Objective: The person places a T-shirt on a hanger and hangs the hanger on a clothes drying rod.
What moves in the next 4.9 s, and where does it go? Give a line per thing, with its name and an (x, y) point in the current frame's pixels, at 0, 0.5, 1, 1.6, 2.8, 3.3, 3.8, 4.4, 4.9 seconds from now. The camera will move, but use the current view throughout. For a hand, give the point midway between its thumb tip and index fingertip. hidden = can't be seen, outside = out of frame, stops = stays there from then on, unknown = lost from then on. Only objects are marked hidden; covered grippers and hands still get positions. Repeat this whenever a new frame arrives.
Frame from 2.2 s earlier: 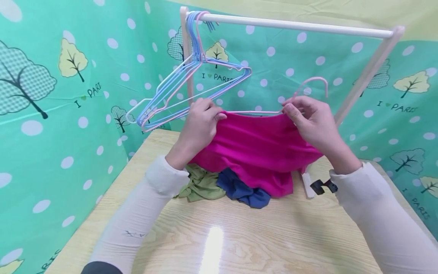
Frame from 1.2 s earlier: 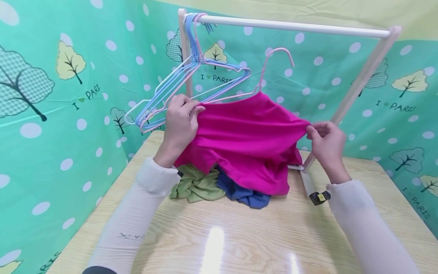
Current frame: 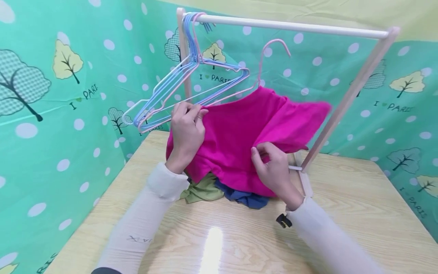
pink wire hanger: (257, 88) (255, 87) (259, 90) (258, 89) (244, 94) (238, 89) (233, 78) (231, 71) (230, 69)
left hand: (201, 106) (196, 105) (198, 105) (198, 105) (220, 103) (215, 97) (211, 88) (210, 83) (208, 83)
right hand: (256, 149) (289, 128) (304, 107) (295, 100) (293, 113) (306, 106) (321, 101) (284, 134) (313, 124)

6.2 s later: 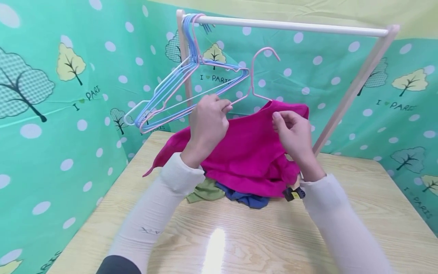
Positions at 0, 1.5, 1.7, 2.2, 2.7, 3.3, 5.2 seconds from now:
magenta T-shirt: (248, 148) (247, 154) (251, 154) (267, 149) (283, 141) (296, 140) (327, 158)
pink wire hanger: (252, 94) (260, 99) (266, 94) (291, 72) (322, 59) (348, 58) (355, 79)
left hand: (229, 104) (225, 110) (212, 109) (180, 92) (169, 88) (172, 88) (174, 90)
right hand: (272, 114) (251, 96) (256, 92) (283, 68) (321, 42) (343, 45) (360, 85)

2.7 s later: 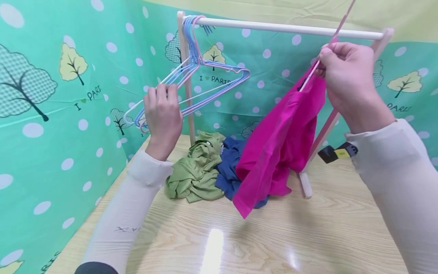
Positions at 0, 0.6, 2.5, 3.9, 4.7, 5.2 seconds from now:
magenta T-shirt: (282, 141) (295, 140) (325, 157) (323, 148) stops
pink wire hanger: (320, 61) (345, 60) (352, 80) (348, 82) stops
pink wire hanger: (192, 72) (193, 72) (196, 71) (217, 80) (229, 99) (228, 100)
left hand: (170, 88) (172, 89) (174, 90) (185, 104) (195, 118) (195, 118)
right hand: (319, 44) (341, 48) (357, 87) (270, 124) (245, 147) (264, 146)

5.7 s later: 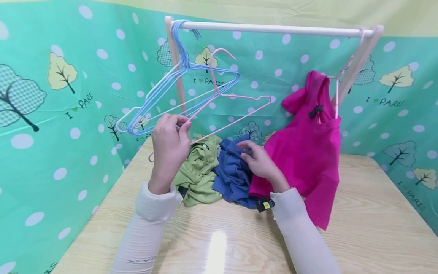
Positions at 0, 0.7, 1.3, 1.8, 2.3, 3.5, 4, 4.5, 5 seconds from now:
pink wire hanger: (218, 103) (217, 104) (214, 106) (216, 117) (216, 131) (224, 134) (220, 127) (218, 129) (214, 133)
left hand: (185, 122) (184, 123) (180, 125) (178, 131) (176, 139) (180, 147) (179, 143) (174, 143) (167, 143)

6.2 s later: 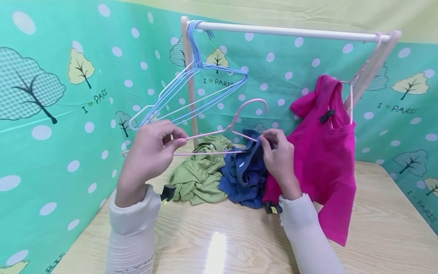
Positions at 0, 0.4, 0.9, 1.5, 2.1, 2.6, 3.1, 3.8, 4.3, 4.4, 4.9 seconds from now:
pink wire hanger: (229, 135) (223, 128) (226, 130) (245, 133) (254, 137) (255, 136) (257, 134) (262, 131) (269, 128) (272, 127) (268, 128)
dark blue T-shirt: (244, 172) (243, 173) (244, 173) (244, 173) (243, 173) (244, 173) (252, 176) (251, 163) (254, 168) stops
left hand: (181, 140) (178, 136) (182, 137) (202, 141) (213, 145) (228, 147) (249, 172) (256, 188) (238, 169) (235, 167) (239, 169)
right hand: (260, 135) (256, 137) (257, 137) (255, 133) (255, 132) (257, 132) (262, 131) (269, 128) (274, 126) (278, 125) (273, 127)

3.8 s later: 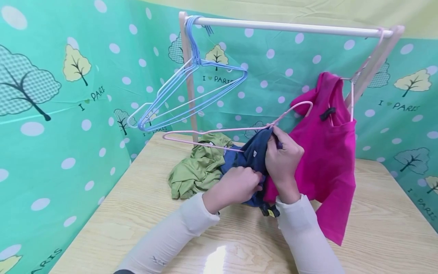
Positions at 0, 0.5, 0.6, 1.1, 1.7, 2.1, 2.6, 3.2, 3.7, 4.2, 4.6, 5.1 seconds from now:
pink wire hanger: (262, 129) (268, 126) (271, 125) (268, 126) (270, 127) (279, 124) (281, 124) (279, 125) (280, 127) (281, 127) (280, 131) (276, 132)
dark blue T-shirt: (250, 161) (253, 167) (253, 166) (252, 167) (255, 166) (249, 162) (235, 156) (231, 157) (234, 162) (235, 164) (236, 170) (240, 176)
left hand: (256, 186) (238, 168) (235, 166) (238, 168) (243, 182) (228, 164) (200, 138) (190, 132) (201, 155) (201, 156) (210, 169) (230, 179)
right hand: (268, 126) (274, 124) (277, 123) (272, 125) (277, 125) (285, 123) (285, 123) (283, 127) (286, 126) (286, 125) (285, 126) (280, 127)

